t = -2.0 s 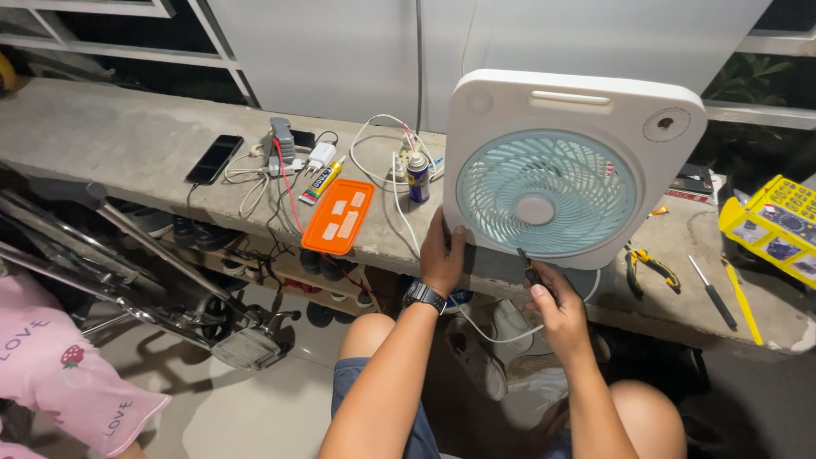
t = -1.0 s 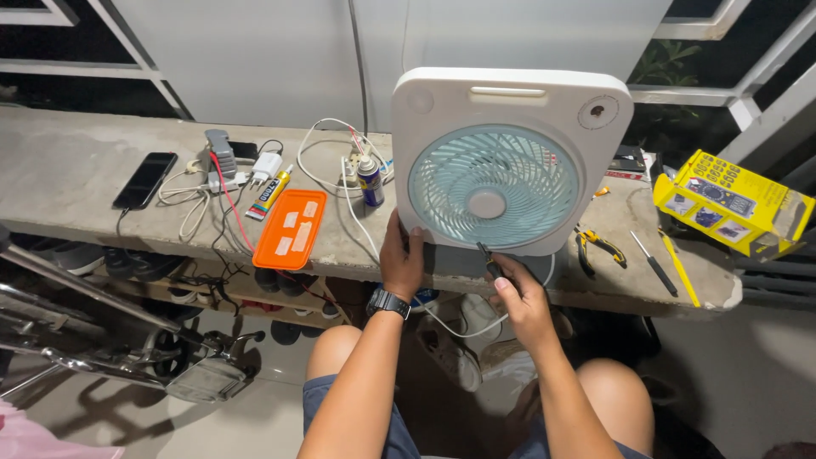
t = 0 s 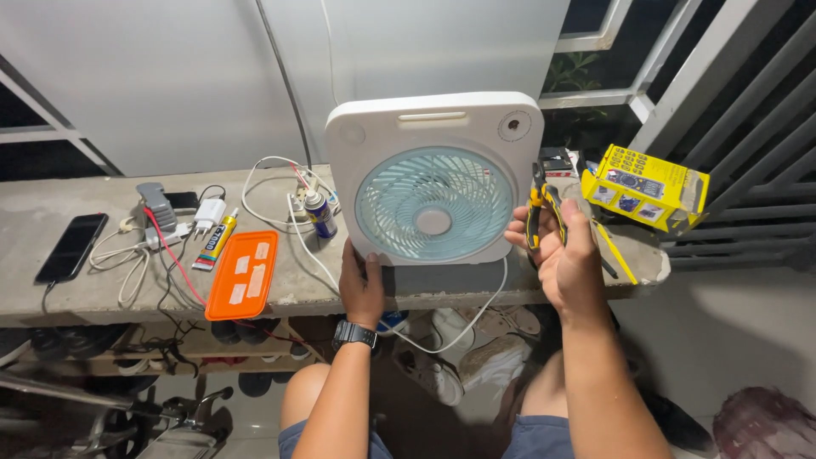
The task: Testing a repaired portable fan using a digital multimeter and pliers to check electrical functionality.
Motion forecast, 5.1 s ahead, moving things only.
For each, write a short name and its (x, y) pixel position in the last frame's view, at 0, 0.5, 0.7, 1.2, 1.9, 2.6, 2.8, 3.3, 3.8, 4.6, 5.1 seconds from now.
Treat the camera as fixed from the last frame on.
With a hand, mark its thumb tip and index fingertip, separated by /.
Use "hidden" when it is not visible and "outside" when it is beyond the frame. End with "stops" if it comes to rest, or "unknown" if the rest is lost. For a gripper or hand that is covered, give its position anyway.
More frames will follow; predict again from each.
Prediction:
yellow and black pliers: (542, 204) (544, 168) (543, 161) (531, 152) (532, 151) (528, 151) (526, 151) (521, 145) (525, 146) (531, 168) (510, 201)
left hand: (369, 253)/(347, 235) (370, 250)/(349, 232) (369, 250)/(349, 232) (367, 251)/(349, 231) (365, 253)/(349, 232) (368, 254)/(351, 233) (367, 254)/(350, 233) (369, 253)/(350, 232) (368, 252)/(350, 232) (359, 249)/(349, 233) (144, 419)/(91, 396)
right hand: (572, 203)/(535, 199) (572, 148)/(536, 165) (548, 152)/(536, 170) (512, 158)/(538, 153) (512, 159)/(542, 148) (505, 160)/(539, 147) (503, 160)/(538, 142) (506, 172)/(537, 139) (509, 183)/(546, 152) (512, 197)/(550, 160) (495, 226)/(523, 182)

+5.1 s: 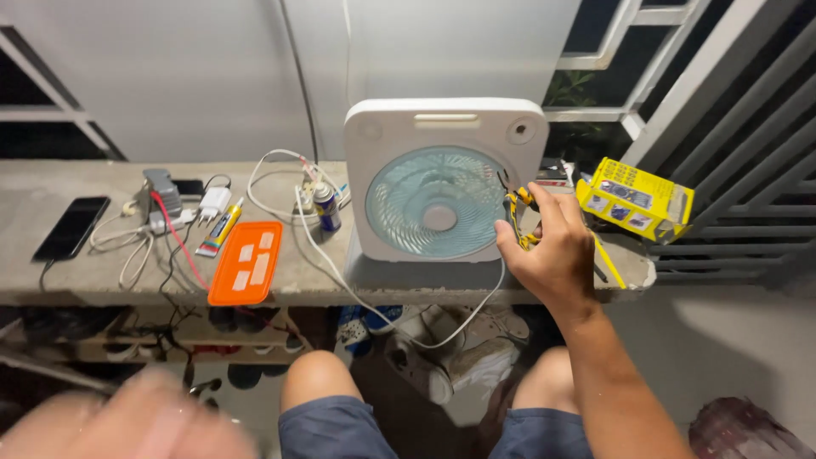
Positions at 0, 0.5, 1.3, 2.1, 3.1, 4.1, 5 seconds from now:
yellow and black pliers: (516, 204) (480, 221) (554, 169) (540, 164) (534, 160) (534, 156) (546, 171)
left hand: (202, 368)/(156, 344) (242, 360)/(198, 309) (402, 224)/(365, 182) (362, 237)/(356, 220) stops
right hand: (501, 227)/(530, 186) (470, 247)/(492, 204) (536, 195)/(572, 154) (519, 187)/(556, 155) (513, 180)/(552, 151) (519, 181)/(550, 148) (534, 197)/(563, 157)

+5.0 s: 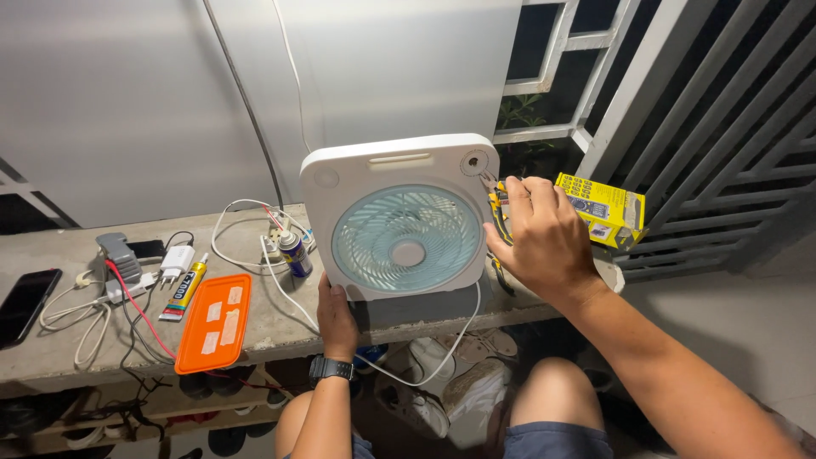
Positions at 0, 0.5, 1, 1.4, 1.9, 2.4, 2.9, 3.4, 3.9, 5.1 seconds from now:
yellow and black pliers: (497, 196) (490, 202) (491, 199) (491, 194) (490, 188) (487, 183) (484, 182) (485, 184) (486, 187) (560, 280)
right hand: (490, 222)/(511, 182) (483, 231)/(503, 191) (484, 223)/(505, 186) (482, 219)/(505, 182) (480, 215)/(505, 178) (475, 214)/(501, 175) (476, 212)/(498, 176) (469, 203)/(501, 177) (466, 188)/(494, 185) (579, 270)/(553, 273)

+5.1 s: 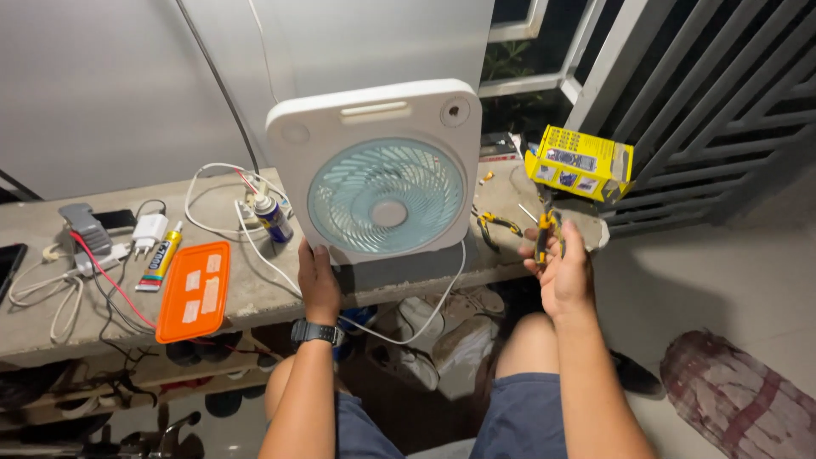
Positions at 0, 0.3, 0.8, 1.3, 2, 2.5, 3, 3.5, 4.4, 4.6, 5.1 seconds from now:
yellow and black pliers: (546, 232) (521, 236) (488, 224) (498, 217) stops
left hand: (315, 240)/(303, 228) (317, 263)/(291, 250) (420, 303)/(413, 285) (420, 325)/(426, 290) (427, 327)/(424, 294) (411, 300)/(425, 290) (388, 303)/(403, 291) (318, 312)/(338, 346) (298, 328)/(303, 324) (264, 330)/(253, 309) (270, 333)/(255, 319)
right hand: (564, 221)/(539, 225) (513, 241)/(527, 229) (481, 240)/(498, 210) (487, 219)/(504, 203) (494, 253)/(502, 272) (420, 345)/(414, 306) (402, 341)/(390, 303) (366, 372)/(351, 362) (373, 333)/(368, 322) (370, 336)/(363, 333) (364, 346)/(359, 344)

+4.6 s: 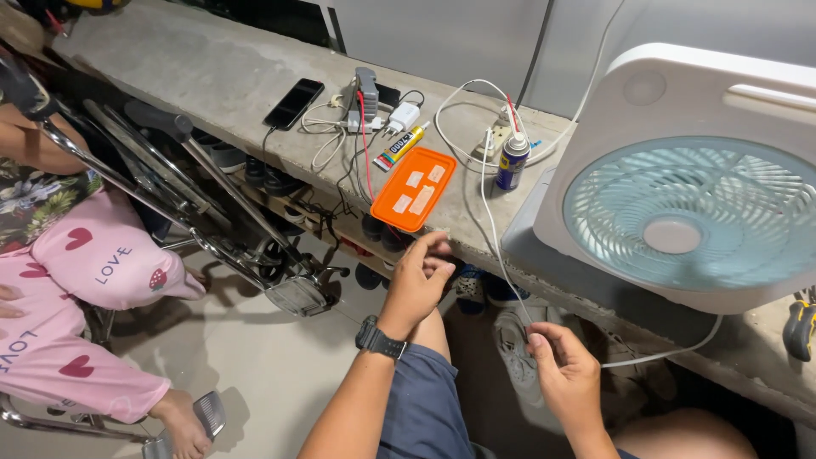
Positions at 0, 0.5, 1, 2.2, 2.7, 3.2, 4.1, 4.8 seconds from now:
white fan power cord with plug: (515, 293) (515, 293) (515, 293) (515, 293) (515, 293) (515, 293) (494, 217) (490, 213)
left hand: (450, 265)/(451, 240) (451, 269)/(444, 247) (500, 300)/(501, 291) (555, 341)/(558, 340) (529, 333)/(531, 331) (488, 310)/(491, 306) (482, 145)/(493, 128) (474, 140)/(497, 136)
right hand: (537, 338)/(531, 329) (524, 341)/(519, 334) (614, 345)/(608, 340) (677, 356)/(670, 349) (672, 345)/(664, 338) (546, 299)/(538, 295) (498, 247)/(507, 226) (500, 253)/(507, 230)

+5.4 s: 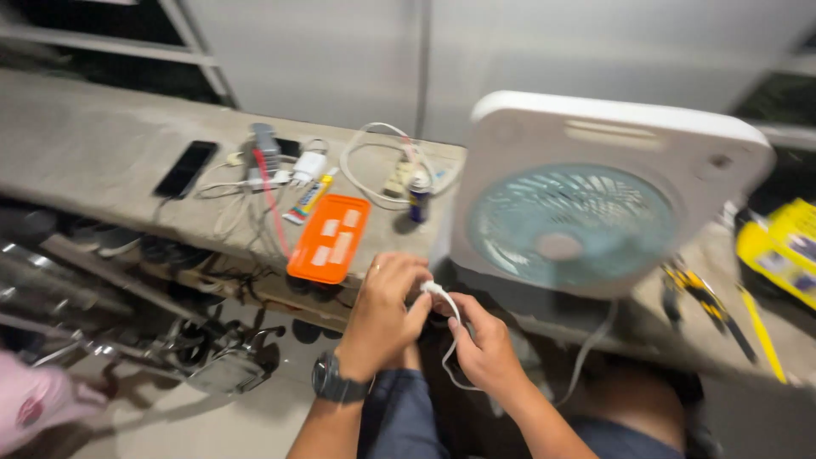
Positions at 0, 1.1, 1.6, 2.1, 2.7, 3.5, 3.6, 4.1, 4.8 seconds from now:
white box fan with blue grille: (587, 204) (587, 204) (580, 204) (697, 231) (639, 88) (585, 124) stops
white fan power cord with plug: (449, 312) (636, 367) stops
left hand: (430, 293)/(428, 280) (611, 408)/(626, 389) (453, 227)/(449, 209) (568, 291)/(526, 233) (501, 102)/(487, 74) (487, 133)/(475, 127) (486, 138)/(474, 132) (497, 173)/(463, 164) (655, 288)/(625, 239)
right hand: (454, 322)/(441, 301) (687, 390)/(684, 373) (679, 257)/(682, 232) (772, 252)/(735, 228) (781, 130)/(718, 122) (680, 157)/(666, 144) (678, 157)/(662, 146) (694, 195)/(693, 181) outside

